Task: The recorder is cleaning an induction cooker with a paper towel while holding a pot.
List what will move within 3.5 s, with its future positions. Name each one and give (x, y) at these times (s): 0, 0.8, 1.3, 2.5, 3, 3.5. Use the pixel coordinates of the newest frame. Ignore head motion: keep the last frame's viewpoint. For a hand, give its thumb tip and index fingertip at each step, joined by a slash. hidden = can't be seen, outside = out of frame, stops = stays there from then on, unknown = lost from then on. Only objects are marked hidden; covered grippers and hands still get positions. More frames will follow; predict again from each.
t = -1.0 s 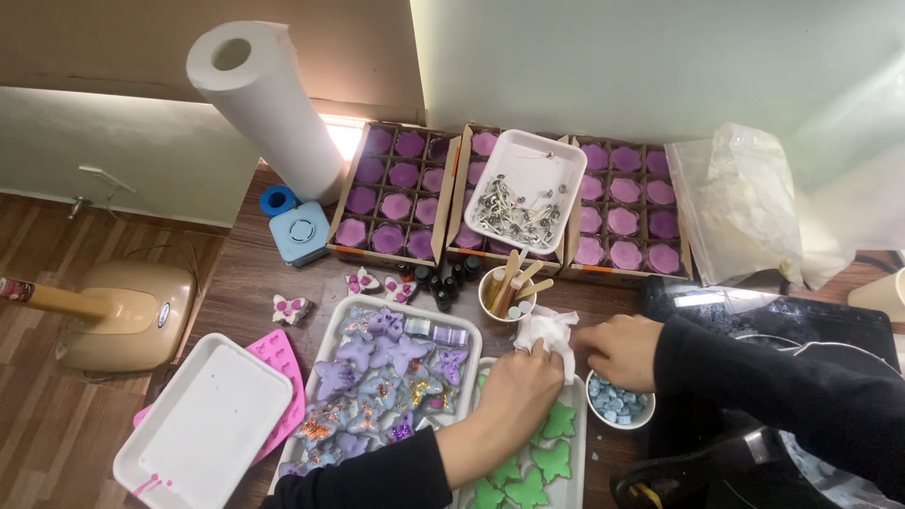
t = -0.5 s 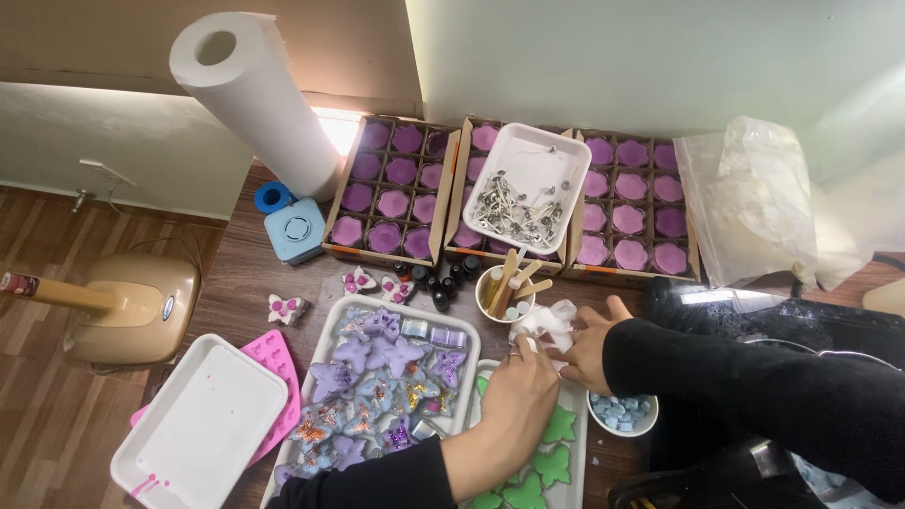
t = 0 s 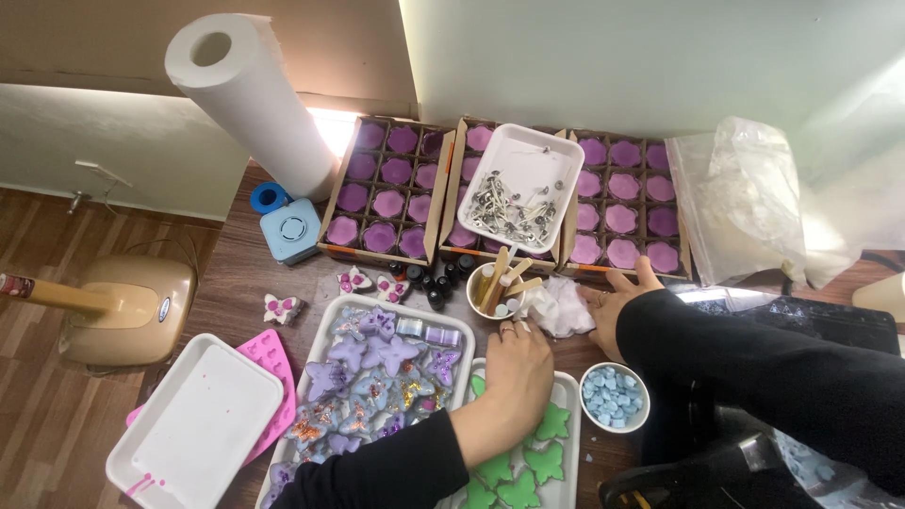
crumpled white paper towel: (560, 307) (545, 319) stops
paper cup of blue wax pieces: (614, 397) (605, 392) (582, 355) (592, 369) stops
left hand: (533, 362)/(523, 333) (588, 422)/(575, 370) (566, 385)/(550, 349) outside outside outside
right hand: (597, 339)/(601, 317) (630, 380)/(605, 351) (606, 360)/(578, 327) outside outside outside

